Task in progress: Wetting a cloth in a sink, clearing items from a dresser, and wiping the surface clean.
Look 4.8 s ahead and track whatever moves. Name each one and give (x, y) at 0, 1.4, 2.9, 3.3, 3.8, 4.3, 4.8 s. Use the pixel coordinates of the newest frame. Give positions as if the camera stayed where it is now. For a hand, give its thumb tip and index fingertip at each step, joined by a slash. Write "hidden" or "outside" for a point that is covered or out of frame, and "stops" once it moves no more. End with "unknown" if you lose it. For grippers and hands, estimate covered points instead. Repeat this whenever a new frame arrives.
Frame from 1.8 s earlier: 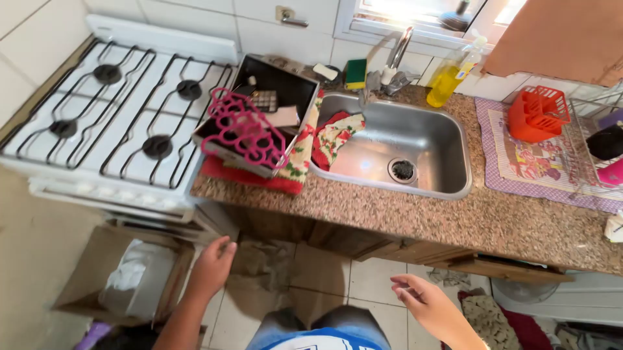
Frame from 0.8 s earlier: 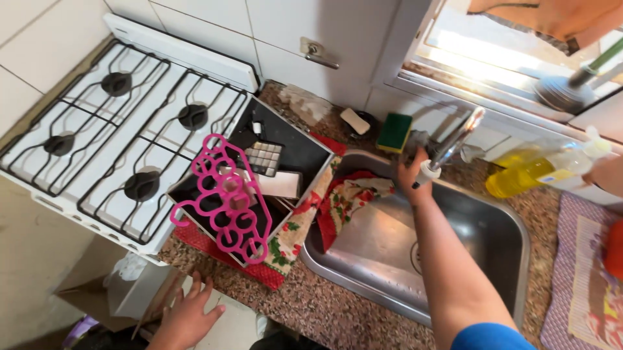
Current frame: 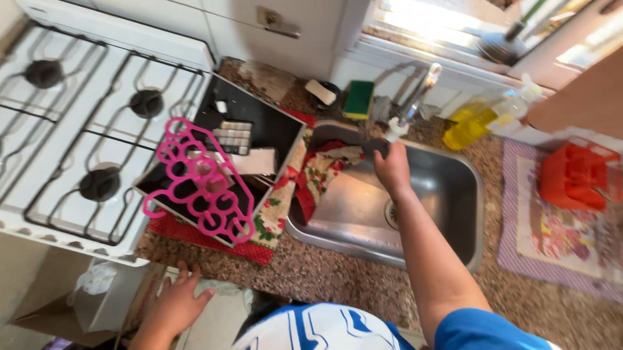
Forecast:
left hand: (214, 286)/(197, 267) outside (337, 255)/(336, 251) (239, 269)/(242, 259) (180, 302)/(193, 295) (117, 342)/(151, 315) outside/(107, 339)
right hand: (376, 152)/(385, 142) (380, 155)/(384, 144) (366, 181)/(372, 174) (343, 212)/(343, 202) (311, 207)/(311, 189) (292, 162)/(294, 150) (278, 129)/(280, 124)

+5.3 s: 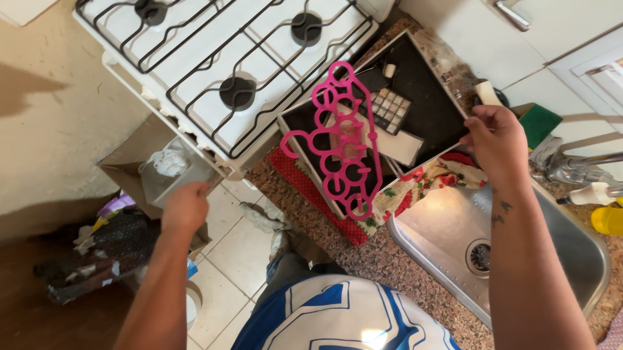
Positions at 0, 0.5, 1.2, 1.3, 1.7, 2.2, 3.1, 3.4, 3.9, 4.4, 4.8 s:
small beige cloth: (435, 53) (435, 53) (472, 96) (493, 139) (570, 219) (590, 208) (480, 225) (477, 214) (484, 220) stops
chrome faucet lever handle: (618, 187) (618, 187) (618, 187) (618, 187) (618, 187) outside outside stops
left hand: (200, 192)/(206, 186) (265, 176)/(256, 174) (263, 172)/(254, 178) (263, 171)/(254, 176) (260, 172)/(248, 174) (262, 181)/(250, 173) stops
right hand: (473, 119)/(473, 111) (474, 73)/(481, 65) (488, 102)/(489, 101) (512, 142)/(513, 137) (616, 216)/(596, 213) (611, 193)/(607, 194) (494, 213)/(499, 212) (499, 212)/(499, 212) (514, 210)/(511, 209) (517, 206)/(510, 206) (518, 206)/(516, 206)

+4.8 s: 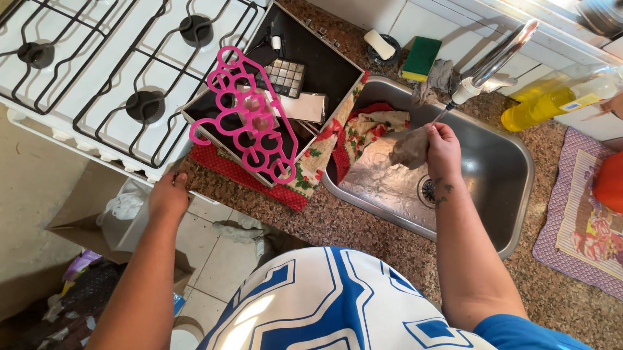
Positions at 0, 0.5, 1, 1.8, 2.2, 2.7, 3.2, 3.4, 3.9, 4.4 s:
small beige cloth: (411, 149) (409, 144) (410, 142) (411, 144) (408, 145) (401, 152) (384, 163) (387, 162) (385, 165) (395, 166)
right hand: (430, 126)/(428, 126) (425, 122)/(423, 125) (431, 118)/(428, 120) (427, 116)/(424, 117) (425, 120)/(421, 122) (404, 135)/(409, 130) (393, 156)/(399, 162) (392, 154)/(394, 154) (385, 155)/(389, 159) (397, 146)/(386, 160)

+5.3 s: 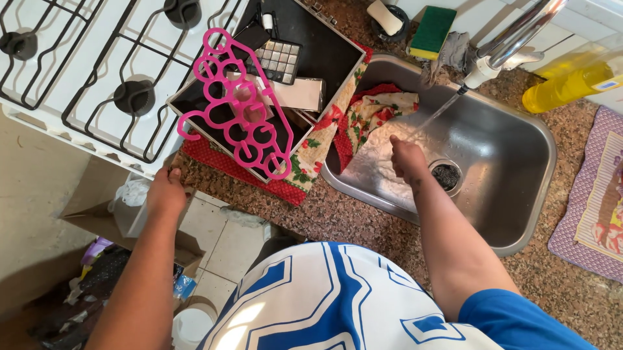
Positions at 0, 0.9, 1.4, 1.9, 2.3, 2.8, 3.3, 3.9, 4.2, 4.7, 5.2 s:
small beige cloth: hidden (403, 152) (401, 170) (412, 161) (404, 152) (399, 142) (403, 144) (402, 145) (402, 145) hidden hidden
right hand: (394, 136)/(396, 155) (405, 141)/(401, 137) (393, 158)/(388, 157) (411, 150)/(405, 149) (402, 138)/(400, 139) (405, 131)/(400, 132) (407, 134)/(401, 136) (423, 126)/(405, 133) (405, 136)/(405, 135) (428, 144)/(427, 157) (467, 136)/(452, 153)

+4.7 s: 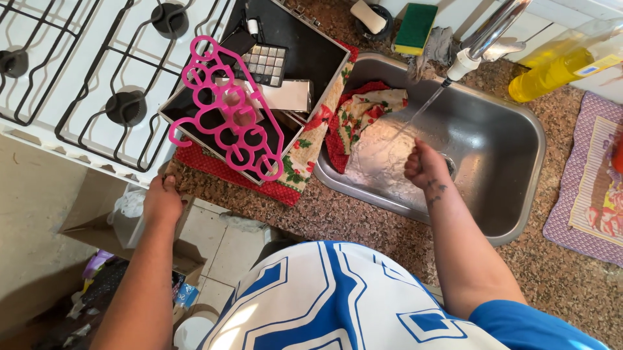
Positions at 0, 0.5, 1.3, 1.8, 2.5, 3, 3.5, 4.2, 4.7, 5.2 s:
left hand: (171, 176)/(165, 178) (172, 178)/(164, 179) (166, 179)/(162, 178) (167, 177)/(165, 176) (172, 176)/(163, 178) (175, 177)/(167, 178) (173, 177)/(167, 178) (171, 178)/(163, 179) (174, 178)/(164, 179) (298, 176)/(303, 166)
right hand: (415, 139)/(416, 151) (452, 128)/(439, 146) (472, 85)/(501, 63) (483, 75)/(506, 48) (410, 139)/(410, 158) (375, 133)/(382, 152) (389, 94)/(386, 120) (390, 173)/(385, 169) (383, 168)/(384, 158) (334, 188)/(316, 166)

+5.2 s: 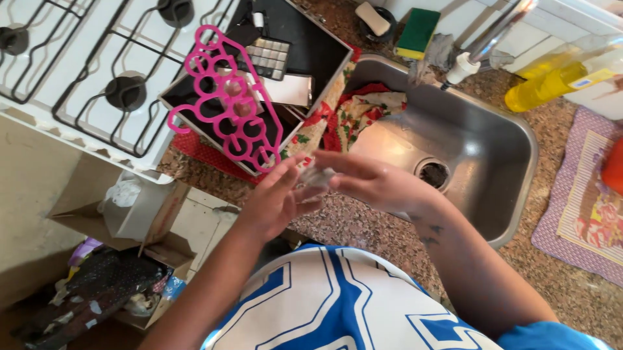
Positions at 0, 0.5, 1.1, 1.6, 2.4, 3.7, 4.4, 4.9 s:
small beige cloth: (314, 181) (287, 210) (304, 205) (297, 240) outside outside outside outside
left hand: (298, 168)/(303, 160) (283, 194)/(289, 188) (305, 203)/(304, 180) (287, 244)/(289, 235) outside outside outside outside
right hand: (333, 181)/(316, 159) (398, 187)/(400, 183) (314, 211)/(308, 198) (298, 227)/(295, 223) outside outside outside outside

